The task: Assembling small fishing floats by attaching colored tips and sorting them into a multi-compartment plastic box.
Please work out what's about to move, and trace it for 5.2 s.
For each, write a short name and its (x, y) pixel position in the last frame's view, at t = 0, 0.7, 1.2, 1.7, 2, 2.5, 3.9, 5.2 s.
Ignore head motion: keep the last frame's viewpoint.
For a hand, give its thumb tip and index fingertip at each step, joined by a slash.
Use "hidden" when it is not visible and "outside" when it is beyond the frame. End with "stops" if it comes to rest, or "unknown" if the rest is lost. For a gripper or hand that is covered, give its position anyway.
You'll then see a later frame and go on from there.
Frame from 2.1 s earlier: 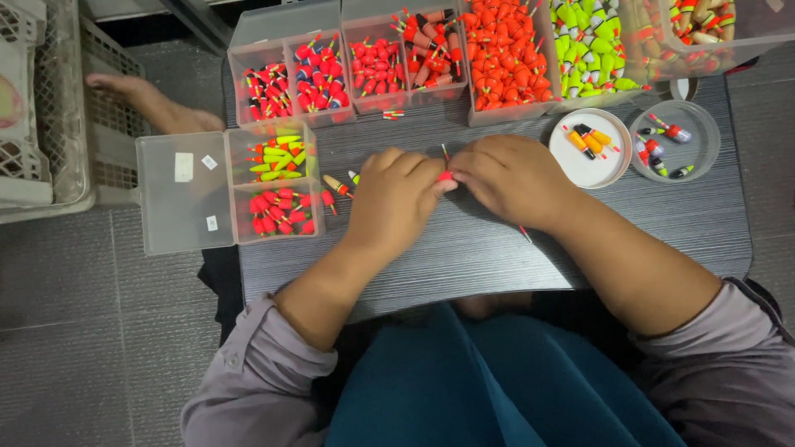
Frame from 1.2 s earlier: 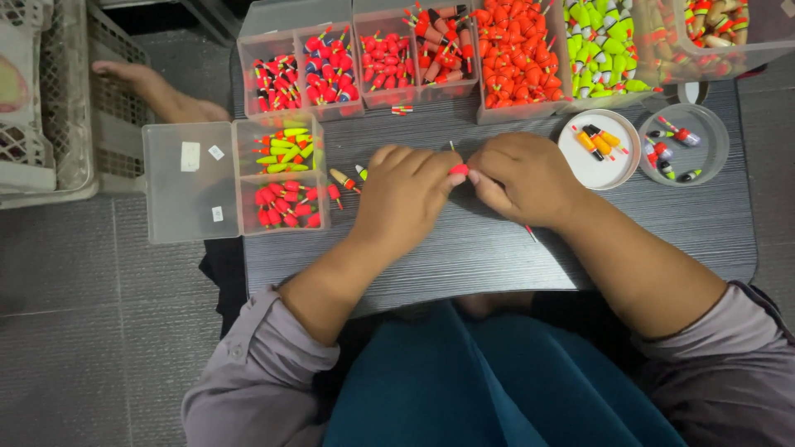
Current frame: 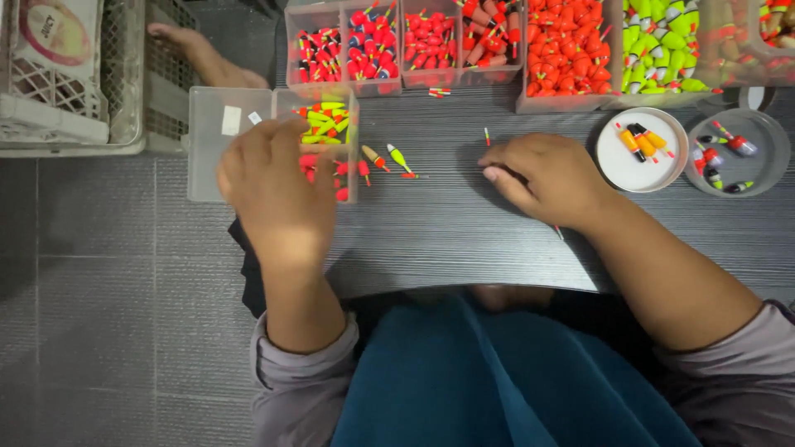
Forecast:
yellow-green fishing float: (397, 156) (492, 157) (492, 146) (489, 147) (487, 145) (491, 146) (705, 102) hidden
tan fishing float with orange band: (374, 156) (374, 156) (374, 156) (374, 156) (374, 156) (374, 156) hidden (504, 119)
left hand: (333, 160)/(309, 130) (479, 159)/(483, 127) (483, 152)/(479, 145) (482, 150)/(482, 144) (483, 153)/(485, 139) (481, 151)/(480, 146) (402, 149)/(389, 143) (507, 123)/(510, 106)
right hand: (490, 171)/(486, 162) (490, 168)/(502, 163) (504, 155)/(504, 154) (502, 154)/(499, 156) (505, 153)/(498, 154) (506, 152)/(499, 152) (661, 56)/(673, 46) (520, 121)/(526, 115)

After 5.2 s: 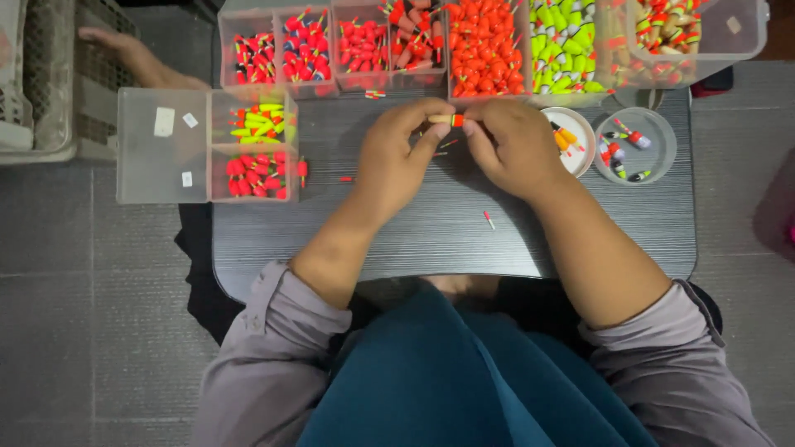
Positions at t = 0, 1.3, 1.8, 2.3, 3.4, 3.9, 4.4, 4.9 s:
tan fishing float with orange band: (447, 119) (446, 127) (461, 132) hidden hidden hidden hidden hidden
red fishing float: (302, 170) (302, 170) (302, 170) hidden (456, 142) stops
left hand: (452, 125)/(453, 109) (451, 134)/(454, 120) (451, 137)/(455, 127) (319, 173)/(315, 155) (449, 147)/(444, 140) (448, 140)/(445, 138) (440, 145)/(442, 141) (439, 143)/(442, 133)
right hand: (465, 125)/(470, 120) (463, 131)/(466, 130) (479, 128)/(473, 141) (770, 31)/(738, 63) (456, 149)/(458, 134) (458, 147)/(462, 130) (461, 153)/(465, 139) (463, 146)/(468, 140)

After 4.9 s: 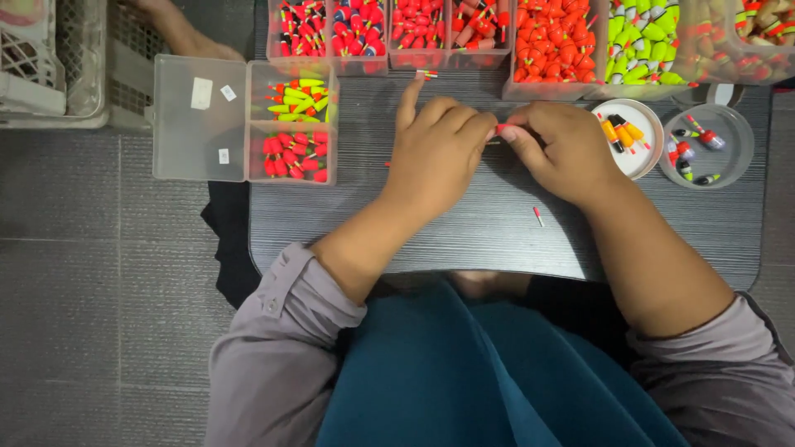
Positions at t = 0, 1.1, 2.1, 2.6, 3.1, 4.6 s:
white round lid with orange floats: (626, 138) (626, 138) (626, 138) (633, 130) (602, 136) (388, 117)
left hand: (485, 132)/(489, 121) (308, 156)/(292, 144) (509, 172)/(502, 111) (542, 211)/(542, 132) (528, 183)/(529, 164) (531, 198)/(524, 132)
right hand: (508, 136)/(513, 129) (427, 110)/(411, 79) (488, 209)/(535, 147) (588, 182)/(606, 153) (585, 183)/(587, 174) (667, 154)/(731, 92)

